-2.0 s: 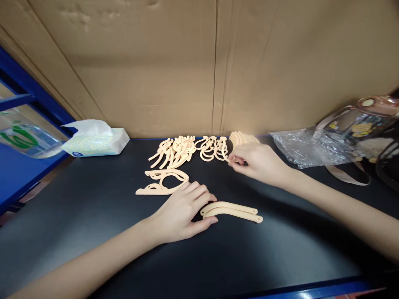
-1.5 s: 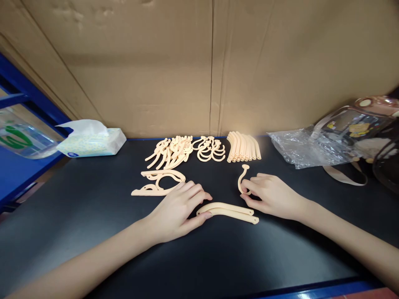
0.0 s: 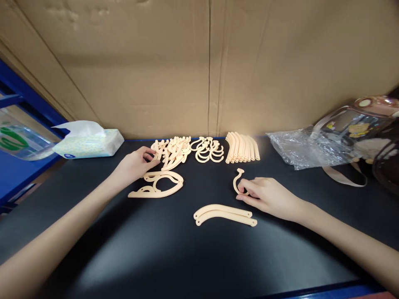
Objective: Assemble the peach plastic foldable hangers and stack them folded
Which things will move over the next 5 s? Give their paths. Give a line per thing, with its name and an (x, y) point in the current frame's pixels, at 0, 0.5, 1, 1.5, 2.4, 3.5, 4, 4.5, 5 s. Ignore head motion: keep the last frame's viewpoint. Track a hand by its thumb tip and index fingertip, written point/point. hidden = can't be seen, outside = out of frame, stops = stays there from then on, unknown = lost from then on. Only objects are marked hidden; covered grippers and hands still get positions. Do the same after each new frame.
peach notched hanger end piece: (156, 154) (155, 154) (153, 154) (171, 154) (210, 188) stops
peach notched hanger end piece: (159, 149) (159, 148) (159, 148) (176, 145) (210, 177) stops
left hand: (161, 162)/(155, 156) (158, 160)/(153, 159) (153, 155)/(151, 155) (168, 158)/(167, 155) (197, 186)/(198, 186) (198, 191)/(201, 190) (198, 191)/(202, 191) (198, 191)/(204, 187) (197, 189)/(203, 184)
right hand: (239, 195)/(245, 197) (239, 194)/(245, 196) (239, 195)/(245, 197) (240, 195)/(245, 196) (233, 205)/(221, 182) (232, 206)/(219, 190) (234, 201)/(221, 196) (234, 200)/(222, 192) (231, 197)/(219, 182)

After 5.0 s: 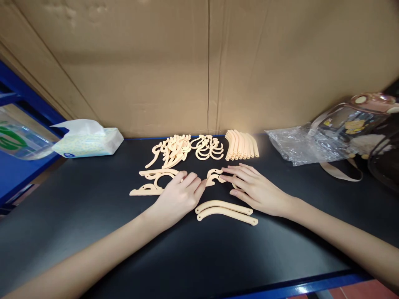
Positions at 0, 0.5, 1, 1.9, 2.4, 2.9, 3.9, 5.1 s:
peach plastic hanger hook: hidden hidden hidden (235, 181) (237, 182) (244, 169) (242, 166) (230, 161)
curved peach hanger arm: (227, 213) (227, 213) (227, 213) (227, 213) (227, 213) (227, 213) (191, 192) (207, 194)
left hand: (198, 185)/(204, 181) (207, 189)/(207, 177) (207, 188)/(207, 176) (217, 218)/(220, 202) (212, 222)/(206, 218) (213, 222)/(214, 213) (194, 170)/(195, 182) (207, 197)/(214, 191)
right hand: (231, 192)/(219, 178) (231, 193)/(220, 179) (232, 192)/(220, 178) (247, 176)/(233, 171) (250, 174)/(241, 171) (243, 170)/(242, 179) (244, 171)/(244, 184) (227, 175)/(230, 172)

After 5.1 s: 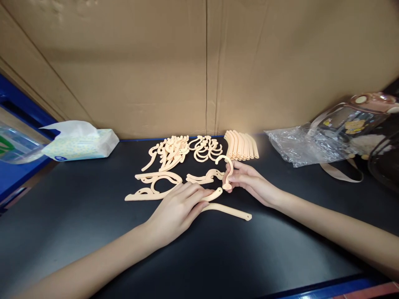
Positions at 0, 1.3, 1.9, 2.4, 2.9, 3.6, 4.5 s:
peach plastic hanger hook: (230, 166) (226, 175) stops
right hand: (226, 179)/(229, 175) (226, 191)/(228, 185) (224, 187)/(229, 182) (225, 187)/(230, 183) (224, 189)/(228, 184) (222, 187)/(230, 183) (222, 186)/(229, 183)

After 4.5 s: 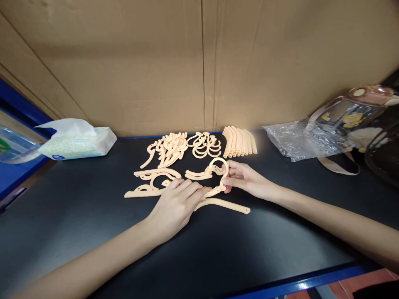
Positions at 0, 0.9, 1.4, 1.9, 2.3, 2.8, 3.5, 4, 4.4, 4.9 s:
peach plastic hanger hook: (226, 169) (228, 172) (201, 162) (201, 165) (206, 169) (205, 169) (214, 169) (219, 179) (219, 177) (223, 182)
curved peach hanger arm: (207, 195) (203, 195) (190, 193) (177, 208) (180, 212) (181, 209) (177, 198) (190, 207) (191, 204) (207, 211)
curved peach hanger arm: (223, 203) (223, 203) (214, 190) (215, 190) (215, 194) (213, 198) (214, 197) (223, 200) (223, 181) (223, 170)
left hand: (201, 196)/(212, 190) (205, 196)/(205, 190) (202, 187)/(199, 181) (201, 182)/(204, 185) (207, 188)/(209, 190) (207, 192)/(203, 197) (201, 190)/(204, 197) (207, 207)/(203, 201) (208, 206)/(203, 199) (211, 215)/(209, 204)
right hand: (220, 181)/(228, 178) (217, 194)/(220, 185) (221, 190)/(217, 193) (217, 195)/(218, 192) (217, 198)/(218, 191) (217, 203)/(218, 194) (216, 202)/(221, 198) (218, 202)/(222, 198) (239, 180)/(238, 193) (222, 189)/(223, 187)

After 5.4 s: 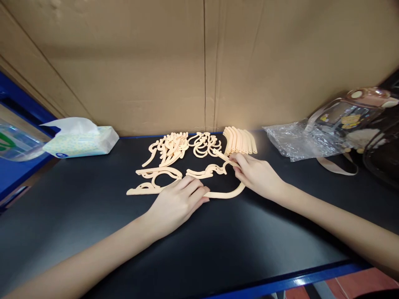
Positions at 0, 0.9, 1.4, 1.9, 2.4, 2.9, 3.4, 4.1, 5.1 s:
peach plastic hanger hook: (225, 167) (231, 168) (231, 164) (233, 164) (236, 160) (233, 160) (229, 162) (230, 164) (226, 170)
curved peach hanger arm: (221, 195) (232, 188) (221, 187) (222, 184) (222, 176) (221, 179) (219, 184) (218, 186) (218, 191)
curved peach hanger arm: (229, 161) (233, 163) (238, 156) (240, 156) (243, 153) (240, 153) (236, 155) (236, 156) (233, 163)
peach notched hanger end piece: (207, 175) (218, 170) (213, 171) (212, 171) (212, 169) (208, 175) (205, 180) (205, 184) (204, 192)
left hand: (207, 198)/(208, 192) (215, 180)/(213, 174) (212, 172)/(212, 171) (210, 174)/(211, 169) (208, 170)/(212, 168) (201, 173)/(208, 171) (206, 186)/(202, 190) (202, 187)/(198, 194) (207, 193)/(195, 194)
right hand: (239, 167)/(231, 163) (227, 187)/(232, 181) (226, 190)/(228, 185) (229, 185)/(229, 182) (230, 180)/(226, 173) (229, 182)/(225, 177) (227, 186)/(220, 180) (226, 188)/(216, 180) (226, 194)/(217, 187)

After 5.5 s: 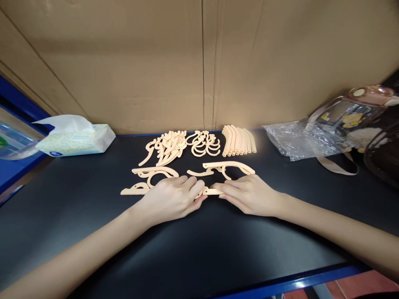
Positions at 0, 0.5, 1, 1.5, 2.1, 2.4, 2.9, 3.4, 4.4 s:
peach plastic hanger hook: (224, 172) (222, 172) (222, 172) (222, 173) (222, 173) (219, 175) (219, 186) (219, 168) (216, 166)
curved peach hanger arm: (216, 192) (214, 193) (214, 194) (214, 194) (214, 195) (215, 200) (221, 201) (224, 202) (215, 198)
curved peach hanger arm: (231, 164) (228, 165) (229, 165) (228, 165) (228, 165) (225, 166) (217, 178) (221, 162) (222, 159)
peach notched hanger end piece: (199, 194) (197, 197) (197, 197) (196, 197) (196, 198) (202, 203) hidden hidden (203, 176)
left hand: (203, 193)/(192, 195) (202, 194)/(191, 198) (203, 194)/(191, 198) (202, 195)/(190, 198) (202, 196)/(190, 200) (206, 203)/(197, 205) (203, 205)/(194, 208) (196, 211)/(198, 210) (197, 201)/(201, 197)
right hand: (223, 194)/(214, 188) (220, 197)/(213, 190) (221, 196)/(214, 190) (221, 196)/(214, 190) (221, 197)/(213, 190) (221, 203)/(212, 194) (227, 181)/(226, 183) (230, 170)/(223, 168) (227, 171)/(221, 168)

